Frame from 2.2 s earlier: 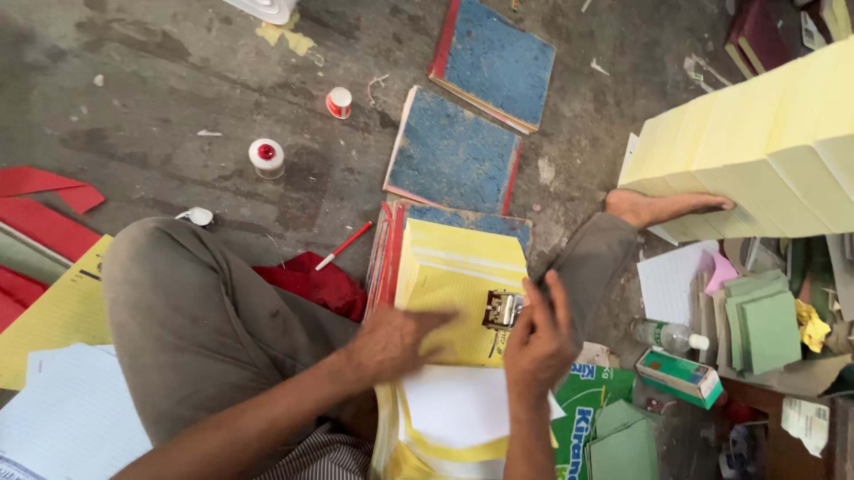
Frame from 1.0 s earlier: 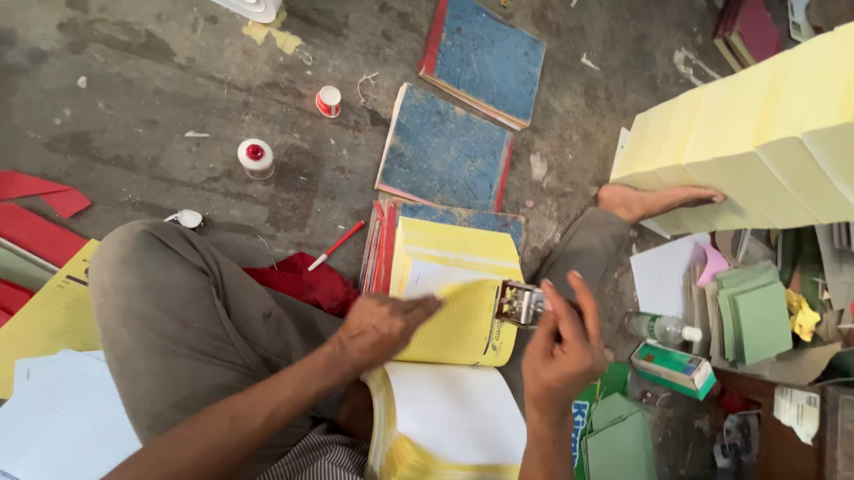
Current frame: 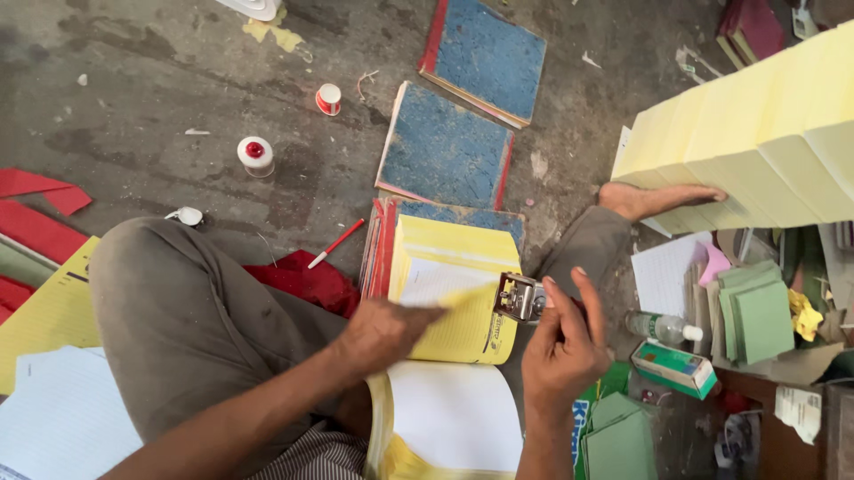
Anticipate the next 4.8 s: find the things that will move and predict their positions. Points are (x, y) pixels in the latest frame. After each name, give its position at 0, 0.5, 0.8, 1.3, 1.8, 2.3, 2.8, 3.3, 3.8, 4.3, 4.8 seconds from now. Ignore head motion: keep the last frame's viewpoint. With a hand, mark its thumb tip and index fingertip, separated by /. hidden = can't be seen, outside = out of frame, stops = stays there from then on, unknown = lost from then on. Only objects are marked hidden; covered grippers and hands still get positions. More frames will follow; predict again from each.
metal numbering stamp: (520, 297) (526, 298) (510, 313) (515, 309) (538, 306) (514, 306) (514, 300) (533, 305) (537, 308) (592, 331) (615, 346)
pad of yellow and white printed sheets: (447, 355) (451, 357) (454, 359) (460, 353) (449, 358) (448, 354) (448, 352) (446, 359) (456, 359) (481, 397) (496, 417)
left hand: (421, 322)/(445, 305) (422, 340)/(456, 325) (417, 301)/(446, 278) (419, 301)/(449, 278) (420, 336)/(448, 321) (407, 304)/(435, 282) (406, 294)/(434, 271) (423, 334)/(446, 319) (424, 314)/(452, 287) (424, 353)/(435, 325) (432, 372)/(438, 348)
right hand: (557, 300)/(553, 284) (562, 306)/(556, 289) (534, 307)/(525, 286) (539, 300)/(532, 282) (571, 299)/(571, 281) (537, 298)/(536, 278) (542, 298)/(538, 277) (567, 298)/(567, 278) (567, 308)/(563, 287) (615, 320)/(621, 308) (632, 336)/(637, 325)

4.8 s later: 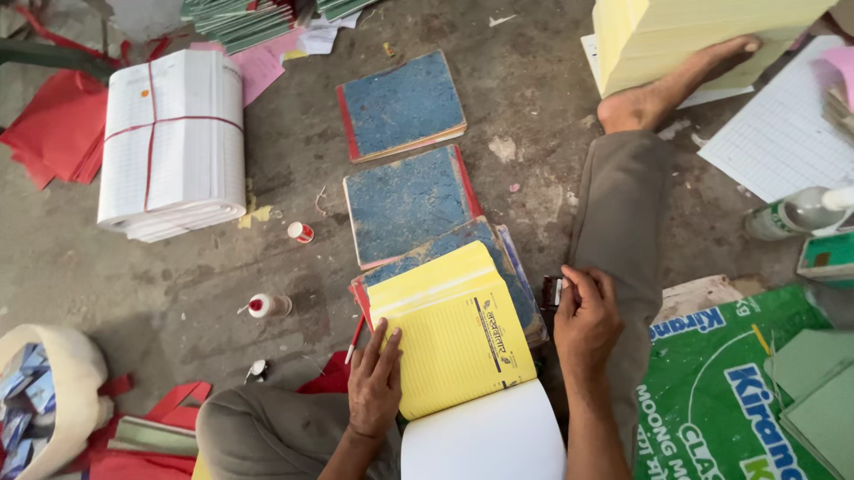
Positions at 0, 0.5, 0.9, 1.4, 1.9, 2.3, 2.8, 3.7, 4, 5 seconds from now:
metal numbering stamp: (554, 293) (544, 336) (528, 348) (545, 335) (572, 314) (486, 322) (476, 275) (480, 303) (472, 301) (462, 277)
pad of yellow and white printed sheets: (463, 384) (461, 404) (460, 400) (469, 392) (478, 376) (470, 369) (448, 342) (438, 345) (435, 339) (428, 326)
left hand: (399, 354)/(398, 329) (407, 377)/(410, 351) (407, 386)/(418, 355) (447, 401)/(463, 380) (436, 440)/(454, 436) (459, 414)/(469, 384) (464, 446)/(471, 409) (411, 295)/(399, 302) (416, 312)/(404, 315) (372, 292)/(388, 263)
right hand: (568, 281)/(568, 269) (551, 332)/(551, 319) (531, 344)/(533, 327) (544, 355)/(549, 338) (589, 307)/(592, 297) (491, 312)/(493, 293) (450, 283)/(450, 264) (492, 298)/(492, 282) (484, 297)/(486, 282) (478, 270)/(475, 256)

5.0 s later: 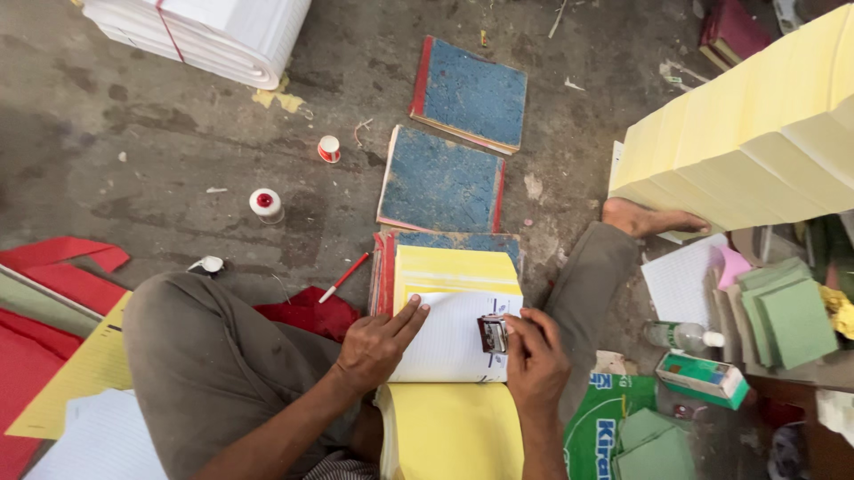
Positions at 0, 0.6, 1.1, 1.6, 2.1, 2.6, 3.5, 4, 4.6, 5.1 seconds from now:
metal numbering stamp: (495, 333) (504, 324) (529, 315) (516, 331) (503, 327) (508, 331) (504, 341) (494, 340) (508, 323) (540, 336)
pad of yellow and white printed sheets: (451, 375) (436, 388) (434, 388) (445, 397) (446, 392) (446, 391) (451, 394) (450, 394) (446, 390) (452, 396)
left hand: (400, 330)/(422, 305) (398, 341)/(421, 311) (398, 337)/(415, 312) (436, 397)/(450, 376) (417, 346)/(431, 329) (408, 344)/(430, 321) (412, 347)/(430, 325) (420, 353)/(438, 325) (410, 343)/(427, 329) (417, 354)/(433, 342)
right hand: (512, 328)/(511, 315) (532, 311)/(532, 298) (560, 315)/(563, 302) (541, 315)/(543, 302) (526, 319)/(523, 301) (534, 323)/(533, 305) (527, 329)/(525, 312) (518, 325)/(516, 309) (538, 319)/(536, 302) (573, 326)/(576, 312)

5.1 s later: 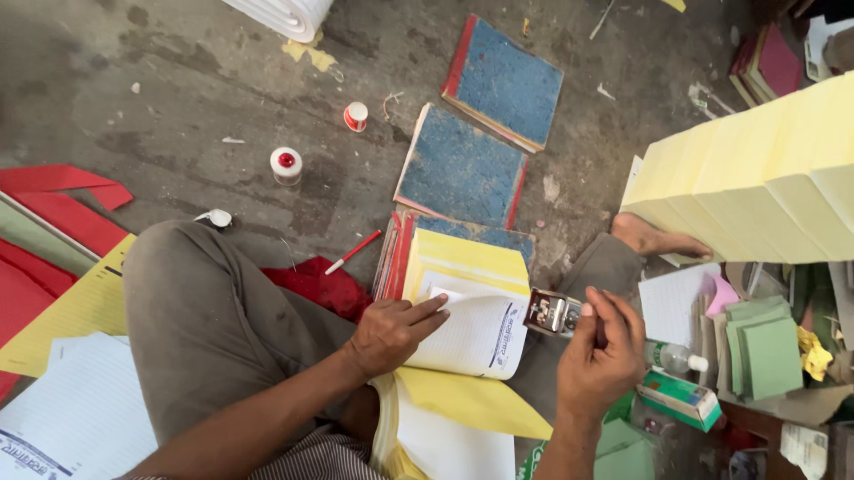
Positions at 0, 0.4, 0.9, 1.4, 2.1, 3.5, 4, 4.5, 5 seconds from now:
metal numbering stamp: (554, 315) (553, 317) (562, 311) (562, 311) (511, 310) (509, 315) (509, 316) (544, 312) (518, 312)
left hand: (423, 324)/(440, 312) (425, 321)/(437, 313) (419, 311)/(436, 299) (438, 356)/(454, 349) (419, 312)/(435, 292) (420, 315)/(443, 293) (426, 314)/(445, 289) (422, 327)/(446, 310) (418, 309)/(440, 288)
right hand: (589, 307)/(594, 293) (587, 308)/(592, 293) (597, 308)/(603, 293) (594, 306)/(599, 292) (527, 299)/(527, 282) (533, 304)/(530, 284) (532, 304)/(528, 286) (573, 301)/(575, 286) (536, 300)/(535, 282)

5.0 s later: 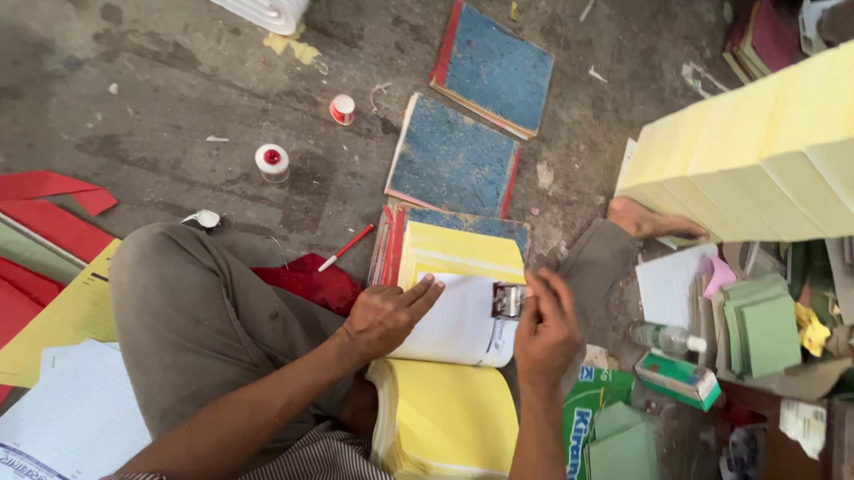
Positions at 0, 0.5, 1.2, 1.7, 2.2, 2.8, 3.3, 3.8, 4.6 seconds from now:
left hand: (410, 302)/(432, 280) (409, 306)/(430, 281) (445, 376)/(471, 348) (442, 358)/(457, 328) (442, 366)/(462, 332) (417, 318)/(442, 286) (422, 317)/(443, 287) (418, 307)/(438, 279) (431, 347)/(449, 314)
right hand: (527, 289)/(526, 271) (533, 291)/(531, 273) (549, 291)/(547, 273) (537, 289)/(536, 270) (532, 287)/(532, 268) (523, 292)/(520, 274) (529, 295)/(524, 277) (522, 297)/(517, 277) (530, 285)/(528, 265)

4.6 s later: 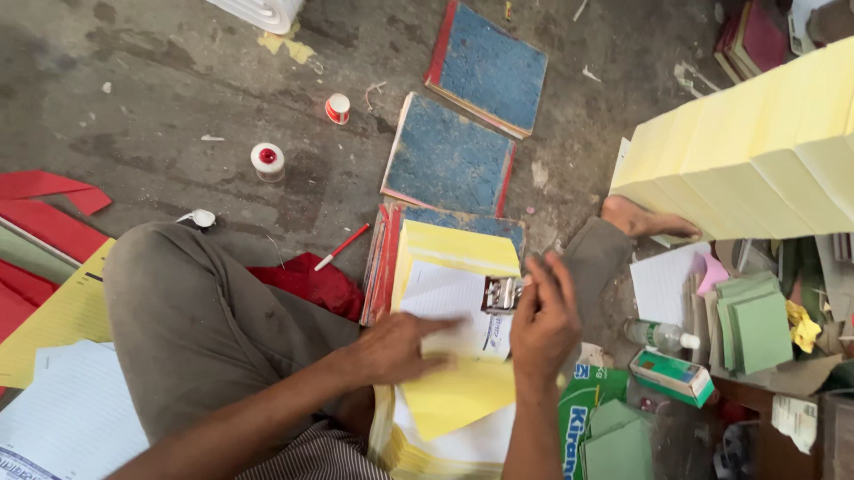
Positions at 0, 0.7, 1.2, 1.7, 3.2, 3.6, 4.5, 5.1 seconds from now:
metal numbering stamp: (503, 295) (515, 299) (515, 305) (520, 299) (523, 292) (523, 300) (502, 304) (516, 291)
left hand: (433, 347)/(451, 314) (414, 300)/(440, 275) (412, 305)/(436, 287) (415, 309)/(438, 288) (427, 330)/(449, 316) (423, 318)/(446, 298) (411, 302)/(434, 277) (418, 318)/(442, 300)
right hand: (532, 286)/(531, 266) (538, 292)/(536, 270) (542, 302)/(539, 280) (548, 297)/(546, 278) (559, 293)/(557, 277) (548, 298)/(548, 278) (522, 294)/(519, 274) (550, 293)/(548, 275)

